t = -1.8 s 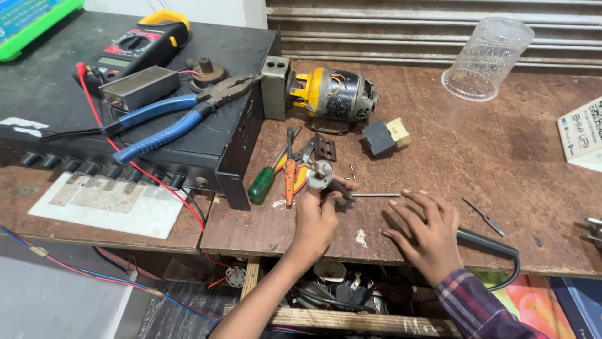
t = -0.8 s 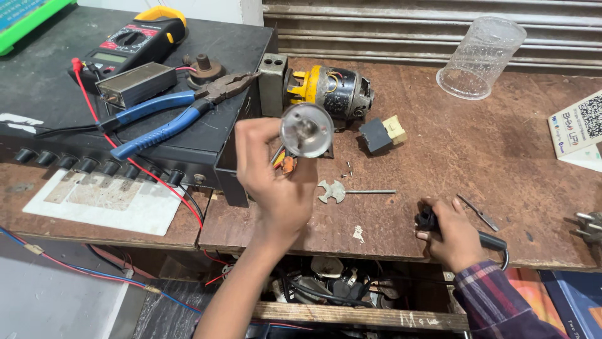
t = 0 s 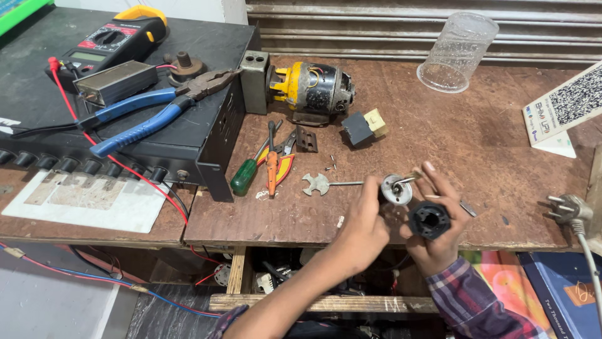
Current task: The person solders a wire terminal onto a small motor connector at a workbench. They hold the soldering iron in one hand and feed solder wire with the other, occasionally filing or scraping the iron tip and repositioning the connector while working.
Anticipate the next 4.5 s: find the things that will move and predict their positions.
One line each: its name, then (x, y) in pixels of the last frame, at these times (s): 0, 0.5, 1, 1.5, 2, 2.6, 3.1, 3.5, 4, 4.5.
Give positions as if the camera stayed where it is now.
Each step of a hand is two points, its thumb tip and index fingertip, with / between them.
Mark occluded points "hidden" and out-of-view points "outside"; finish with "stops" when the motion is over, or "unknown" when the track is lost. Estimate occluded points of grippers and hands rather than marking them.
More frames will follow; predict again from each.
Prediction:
metal soldering iron barrel with round flange: (395, 192) (396, 198) (380, 232) (410, 199) (342, 198) (319, 199) (329, 219) (331, 196) (328, 194) (340, 199)
black soldering iron handle with cord: (430, 221) (428, 219) (435, 242) (426, 228) (407, 216) (421, 217) (416, 219) (416, 213) stops
left hand: (383, 216)/(386, 184) (397, 221)/(396, 195) (421, 236)/(402, 219) (394, 222)/(400, 189) (341, 224)/(349, 178) (320, 210)/(332, 177) (333, 211)/(341, 192) (341, 207)/(327, 181) (339, 206)/(351, 191) (353, 212)/(362, 199)
right hand: (399, 231)/(432, 192) (393, 226)/(419, 197) (408, 222)/(427, 216) (400, 225)/(436, 203) (403, 229)/(399, 196) (390, 217)/(400, 190) (389, 214)/(393, 192) (386, 217)/(402, 193) (380, 219)/(390, 189) (383, 220)/(393, 192)

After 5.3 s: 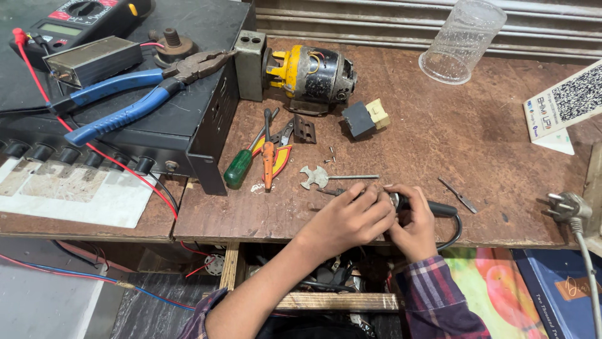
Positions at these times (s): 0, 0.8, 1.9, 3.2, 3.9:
metal soldering iron barrel with round flange: (362, 197) (380, 207) (454, 195) (439, 197) (440, 194)
black soldering iron handle with cord: (420, 205) (428, 213) (434, 211) (439, 213) (442, 212)
left hand: (378, 216)/(385, 206) (402, 217)/(391, 195) (439, 209)/(449, 178) (435, 212)/(430, 186) (437, 210)/(431, 184)
right hand: (384, 210)/(391, 187) (396, 223)/(399, 192) (416, 204)/(419, 194) (421, 203)/(430, 192) (421, 207)/(440, 178)

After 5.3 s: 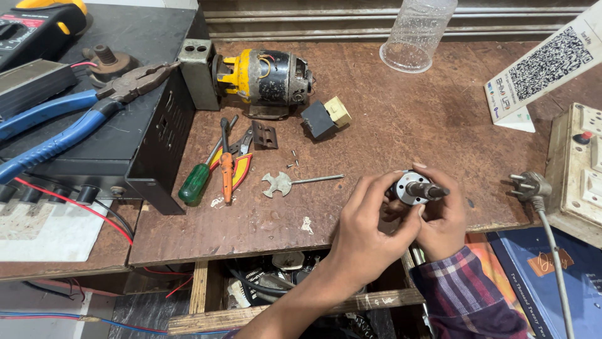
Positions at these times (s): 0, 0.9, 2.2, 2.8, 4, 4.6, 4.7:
metal soldering iron barrel with round flange: (419, 190) (417, 189) (413, 184) (405, 198) (406, 186) stops
left hand: (417, 210)/(400, 171) (413, 212)/(399, 169) (417, 208)/(399, 167) (388, 208)/(400, 178) (384, 206)/(400, 173) (387, 202)/(403, 169) (389, 200)/(402, 168)
right hand: (407, 199)/(426, 170) (406, 200)/(425, 171) (403, 195)/(422, 168) (396, 206)/(409, 175) (391, 204)/(410, 169) (393, 201)/(413, 172) (392, 200)/(412, 177)

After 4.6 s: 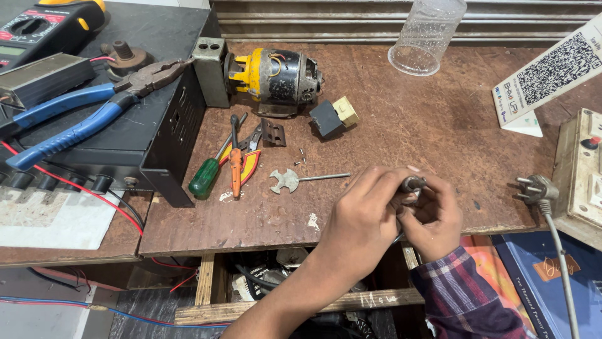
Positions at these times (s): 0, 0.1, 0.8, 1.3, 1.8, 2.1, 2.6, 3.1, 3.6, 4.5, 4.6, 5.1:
metal soldering iron barrel with round flange: (410, 186) (410, 184) (419, 180) (422, 181) (421, 181) (420, 181) (420, 179) (416, 181) stops
small screw: (297, 163) (297, 163) (297, 163) (297, 163) (349, 167) (387, 170) (405, 178) (403, 179) (402, 180) (399, 179) (399, 181) hidden
left hand: (392, 203)/(409, 170) (394, 201)/(408, 169) (404, 208)/(379, 160) (341, 181)/(344, 163) (288, 167)/(293, 159) (370, 177)/(379, 166) (386, 188)/(399, 174) (381, 188)/(398, 176) (389, 185)/(406, 160) (375, 190)/(395, 172) (375, 187)/(394, 174) (362, 179)/(390, 166)
right hand: (398, 203)/(418, 175) (397, 202)/(418, 180) (411, 199)/(433, 181) (405, 199)/(431, 185) (403, 198)/(428, 183) (403, 199)/(431, 183) (403, 198)/(430, 182) (401, 200)/(426, 185) (401, 201)/(427, 185) (400, 203)/(422, 187) (399, 204)/(421, 188) (400, 202)/(426, 186)

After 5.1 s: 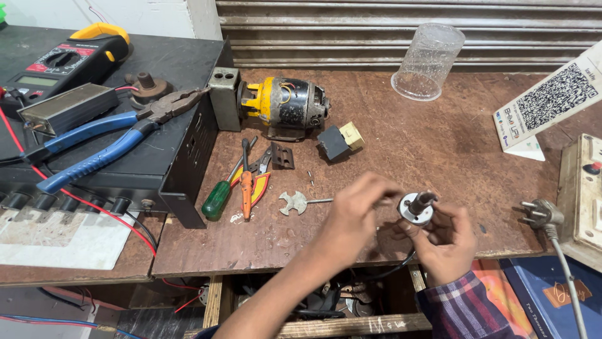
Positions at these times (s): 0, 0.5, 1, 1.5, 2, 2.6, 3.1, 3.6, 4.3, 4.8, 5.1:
metal soldering iron barrel with round flange: (419, 204) (412, 207) (410, 206) (409, 206) (405, 207) stops
small screw: (309, 173) (334, 186) (363, 200) (398, 218) (401, 218) (410, 219) hidden hidden hidden hidden (407, 220)
left hand: (368, 200)/(396, 188) (302, 185)/(310, 177) (309, 180)/(318, 166) (378, 229)/(392, 213) (393, 224)/(392, 216) (410, 221)/(395, 220) (410, 231)/(403, 219) (413, 248)/(414, 219) (404, 246)/(414, 216) (410, 232)/(403, 217) (407, 226)/(398, 215)
right hand: (406, 223)/(432, 207) (402, 225)/(423, 206) (400, 225)/(423, 206) (400, 223)/(421, 203) stops

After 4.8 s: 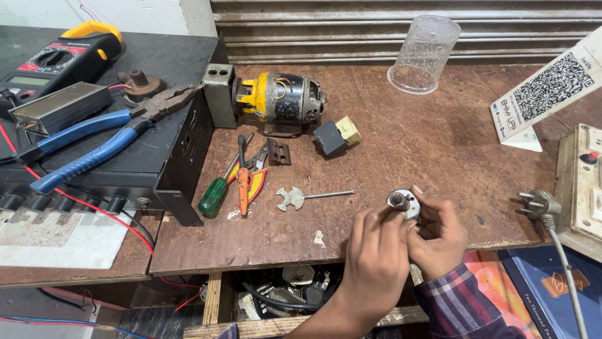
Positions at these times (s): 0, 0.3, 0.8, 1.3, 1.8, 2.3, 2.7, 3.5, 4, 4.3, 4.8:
metal soldering iron barrel with round flange: (401, 202) (402, 201) (408, 200) (416, 187) (417, 185) (421, 186) (415, 188) (411, 192) (400, 198) (387, 206) (378, 207)
black soldering iron handle with cord: (405, 217) (407, 215) (409, 215) (414, 209) (414, 209) (415, 209) (412, 210) (410, 211) (405, 215) (398, 218) (394, 220)
small screw: hidden (405, 213) (406, 214) (412, 203) hidden hidden hidden hidden hidden hidden hidden
small screw: (309, 178) (309, 178) (309, 178) (309, 178) (309, 178) (309, 178) (309, 178) hidden hidden (389, 176) (395, 199)
left hand: (408, 226)/(401, 210) (405, 220)/(396, 209) (405, 217)/(387, 206) (413, 209)/(404, 201) (419, 203)/(404, 201) (413, 209)/(404, 200) (413, 210)/(404, 203) (304, 184)/(306, 175) (323, 179)/(332, 171) (374, 183)/(385, 170) (386, 204)/(393, 189)
right hand: (406, 215)/(417, 193) (405, 213)/(418, 192) (407, 213)/(422, 192) (413, 204)/(431, 189) (414, 200)/(432, 188) (415, 203)/(435, 190) (410, 207)/(430, 189) (400, 210)/(423, 192) (396, 215)/(415, 197) (384, 221)/(402, 197) (379, 224)/(397, 195)

